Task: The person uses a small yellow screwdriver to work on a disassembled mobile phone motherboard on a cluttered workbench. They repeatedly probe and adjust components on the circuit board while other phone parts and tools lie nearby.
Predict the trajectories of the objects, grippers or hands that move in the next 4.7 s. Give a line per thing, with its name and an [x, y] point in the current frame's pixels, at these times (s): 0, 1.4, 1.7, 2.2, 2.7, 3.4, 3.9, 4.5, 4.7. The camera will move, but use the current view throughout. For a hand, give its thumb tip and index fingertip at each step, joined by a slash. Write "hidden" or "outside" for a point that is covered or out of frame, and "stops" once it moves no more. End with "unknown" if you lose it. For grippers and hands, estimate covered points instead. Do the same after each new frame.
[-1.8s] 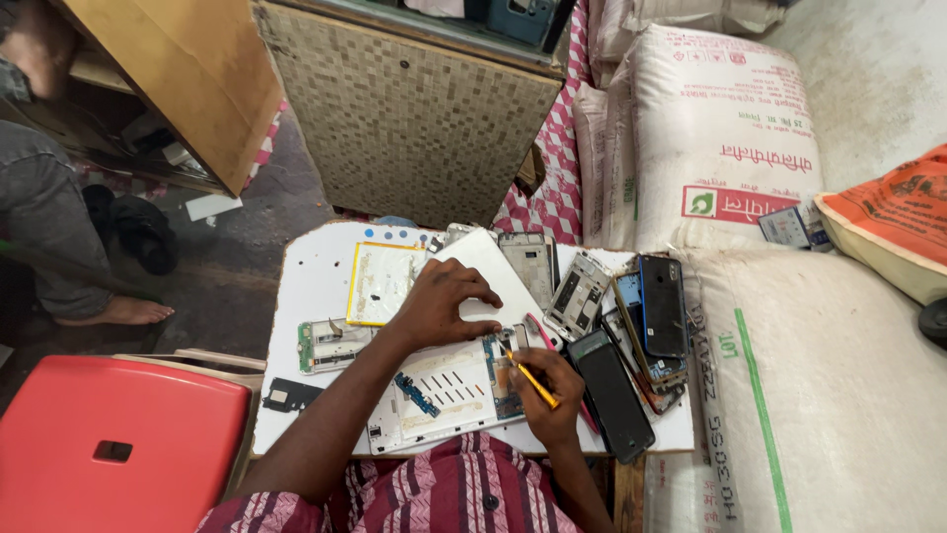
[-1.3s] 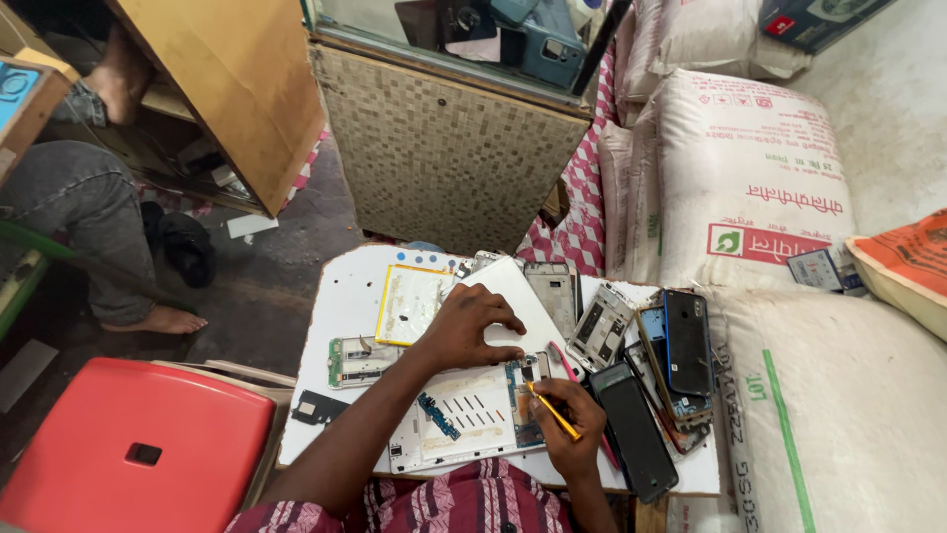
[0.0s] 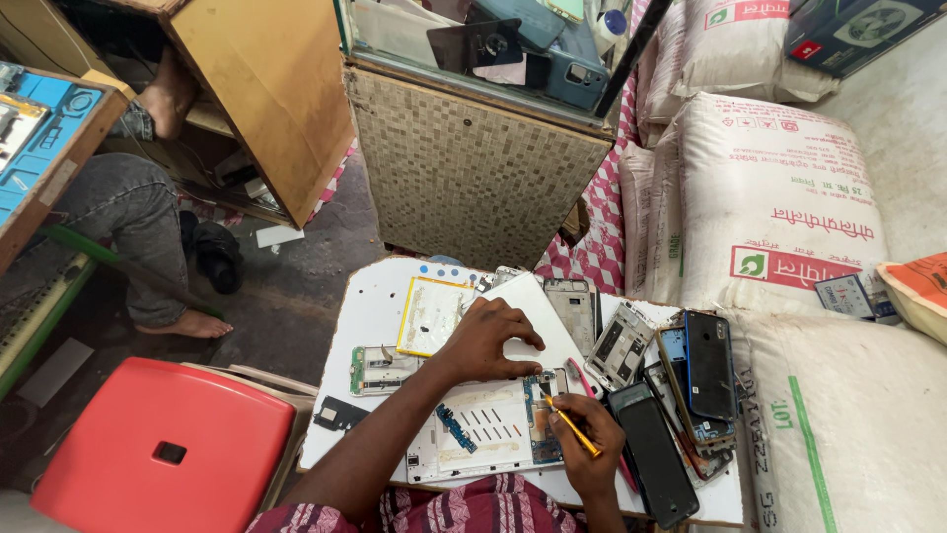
small yellow screwdriver: [571, 425] [573, 422] [573, 421] [572, 423] [571, 422] [579, 442] [578, 440] [583, 419] [586, 418]
right hand: [556, 416]/[559, 403] [559, 413]/[561, 401] [558, 412]/[561, 402] [557, 411]/[560, 400] [555, 414]/[557, 402] [561, 430]/[561, 421] [561, 429]/[561, 423] [564, 414]/[564, 412] [569, 408]/[564, 409]

